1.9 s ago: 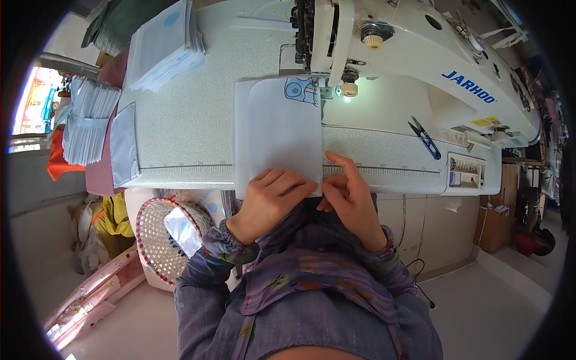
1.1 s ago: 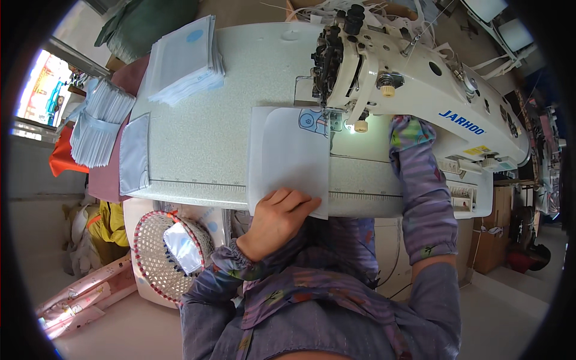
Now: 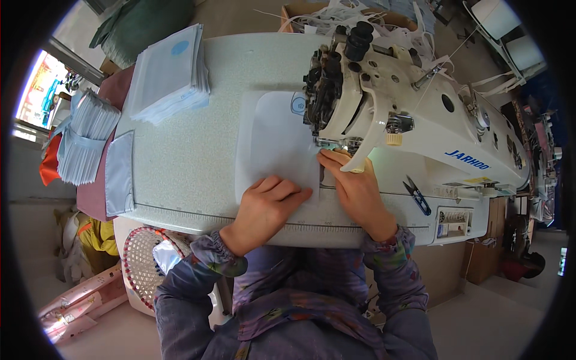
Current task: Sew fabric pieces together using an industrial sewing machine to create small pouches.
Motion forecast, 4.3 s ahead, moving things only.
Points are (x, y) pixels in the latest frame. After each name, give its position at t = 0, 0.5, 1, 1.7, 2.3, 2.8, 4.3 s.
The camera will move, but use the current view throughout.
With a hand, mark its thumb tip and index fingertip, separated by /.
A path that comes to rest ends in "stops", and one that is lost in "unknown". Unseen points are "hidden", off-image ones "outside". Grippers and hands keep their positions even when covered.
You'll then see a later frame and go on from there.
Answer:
pale blue fabric pouch with small cartoon print: (277, 148) (276, 106) (274, 98) (268, 175) (262, 130) (257, 136) (292, 170)
left hand: (289, 209)/(307, 193) (289, 161)/(306, 150) (295, 127)/(304, 121) (285, 187)/(306, 181) (282, 149)/(305, 150) (279, 148)/(302, 144) (268, 222)/(280, 209)
right hand: (340, 176)/(321, 156) (338, 176)/(320, 159) (338, 176)/(321, 159) (337, 191)/(320, 174) (336, 186)/(320, 167) (333, 178)/(323, 162) (309, 199)/(315, 163)

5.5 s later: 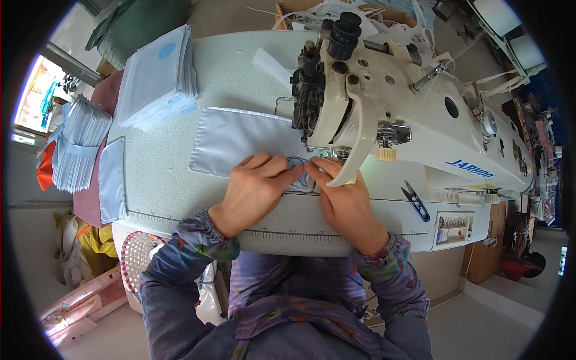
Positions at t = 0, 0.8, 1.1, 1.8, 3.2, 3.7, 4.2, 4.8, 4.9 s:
pale blue fabric pouch with small cartoon print: (256, 147) (252, 111) (247, 117) (109, 180) stops
pale blue fabric pouch with blue dot: (153, 74) (153, 74) (153, 74) (153, 74) (262, 220) (259, 218) (267, 217) (271, 208) (271, 209)
left hand: (277, 183)/(298, 169) (221, 112)/(231, 100) (202, 146)/(207, 133) (140, 139)/(129, 116) (269, 166)/(262, 154) (277, 159)/(261, 157) (302, 190)/(307, 170) (301, 184)/(304, 161) (300, 185)/(304, 162)
right hand: (326, 185)/(309, 165) (333, 184)/(314, 163) (331, 179)/(316, 162) (333, 175)/(321, 158) (299, 232)/(299, 202) (291, 234)/(294, 204) (300, 236)/(307, 208) (300, 228)/(307, 199) (300, 229)/(307, 201)

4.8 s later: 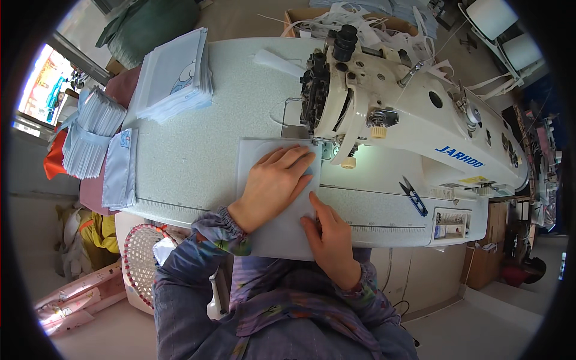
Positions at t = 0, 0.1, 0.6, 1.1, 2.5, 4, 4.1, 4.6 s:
pale blue fabric pouch with blue dot: (277, 199) (277, 200) (276, 193) (274, 195) (278, 152) (280, 106) (272, 106) (262, 187)
left hand: (306, 178)/(310, 156) (305, 179)/(309, 157) (298, 176)/(305, 165) (294, 257)/(306, 230) (286, 214)/(305, 203) (293, 126)/(301, 121) (289, 128)/(298, 118) (299, 186)/(307, 159)
right hand: (304, 219)/(311, 192) (304, 221)/(311, 194) (310, 239)/(317, 202) (310, 241)/(317, 207) (335, 183)/(318, 163) (331, 183)/(316, 162) (328, 183)/(311, 162) (333, 180)/(316, 160)

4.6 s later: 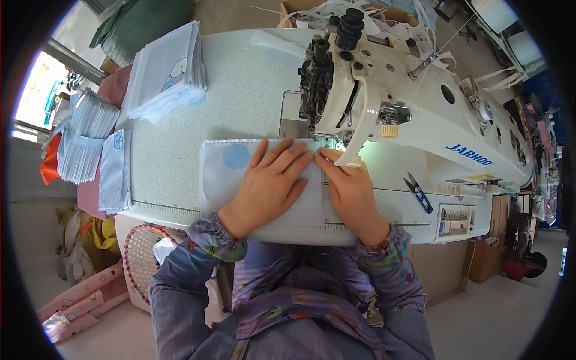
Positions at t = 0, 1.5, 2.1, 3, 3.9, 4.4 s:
pale blue fabric pouch with blue dot: (261, 184) (259, 122) (282, 192) (283, 191) (287, 136) (269, 122)
left hand: (300, 183)/(308, 155) (281, 137)/(304, 139) (306, 188)/(309, 155) (228, 211)/(249, 194) (257, 177)/(278, 174) (270, 165)/(292, 159)
right hand: (335, 176)/(317, 155) (336, 176)/(317, 155) (333, 174)/(318, 156) (309, 191)/(316, 158) stops

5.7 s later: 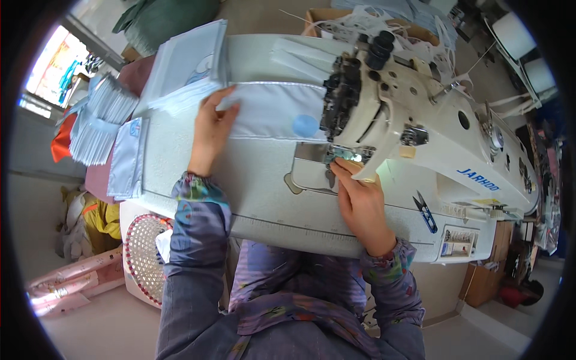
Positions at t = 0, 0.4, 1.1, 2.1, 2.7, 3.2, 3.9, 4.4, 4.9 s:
pale blue fabric pouch with blue dot: (273, 112) (157, 118) (129, 156) stops
pale blue fabric pouch with large cartoon print: (186, 63) (186, 63) (192, 63) (281, 213) (287, 213) (290, 204) (289, 199) stops
left hand: (233, 107)/(236, 92) (142, 166)/(135, 154) (207, 89)/(207, 70) (302, 156)/(292, 148) (316, 178)/(322, 167) (323, 182)/(330, 161) (296, 253)/(312, 240) (292, 250)/(315, 240) (297, 250)/(320, 240)
right hand: (344, 184)/(334, 166) (355, 183)/(347, 167) (351, 182)/(343, 165) (310, 226)/(315, 195) (312, 227)/(323, 199) (314, 221)/(326, 192) (321, 252)/(329, 218) (382, 143)/(383, 132) (410, 144)/(411, 133)

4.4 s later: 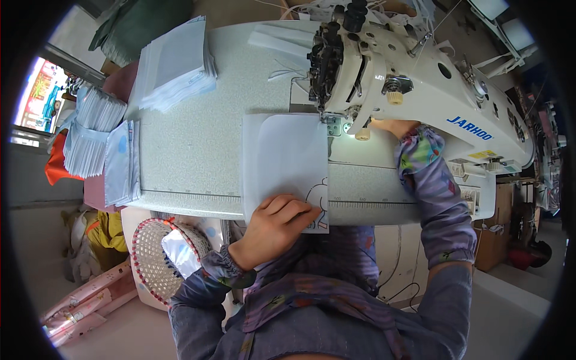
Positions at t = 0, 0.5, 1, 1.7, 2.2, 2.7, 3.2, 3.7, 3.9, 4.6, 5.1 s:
pale blue fabric pouch with large cartoon print: (286, 173) (290, 171) (285, 167) (283, 110) (282, 86) (266, 138) (272, 154) (270, 119) (268, 108) (297, 175) (299, 164)
left hand: (297, 226)/(318, 212) (301, 226)/(323, 211) (298, 227)/(318, 213) (291, 161)/(313, 152) (296, 129)/(314, 123) (299, 146)/(306, 125) (298, 166)/(310, 155) (292, 138)/(310, 140) (292, 122)/(310, 126) (325, 181)/(323, 146) (289, 184)/(301, 163)
right hand: (369, 111)/(368, 101) (397, 108)/(395, 97) (347, 159)/(326, 139) (345, 164)/(325, 141) (347, 165)/(326, 140) (346, 160)/(329, 136) (345, 167)/(326, 144) (345, 164)/(327, 143) (345, 162)/(328, 141) (345, 157)/(328, 137) (336, 162)/(327, 140)

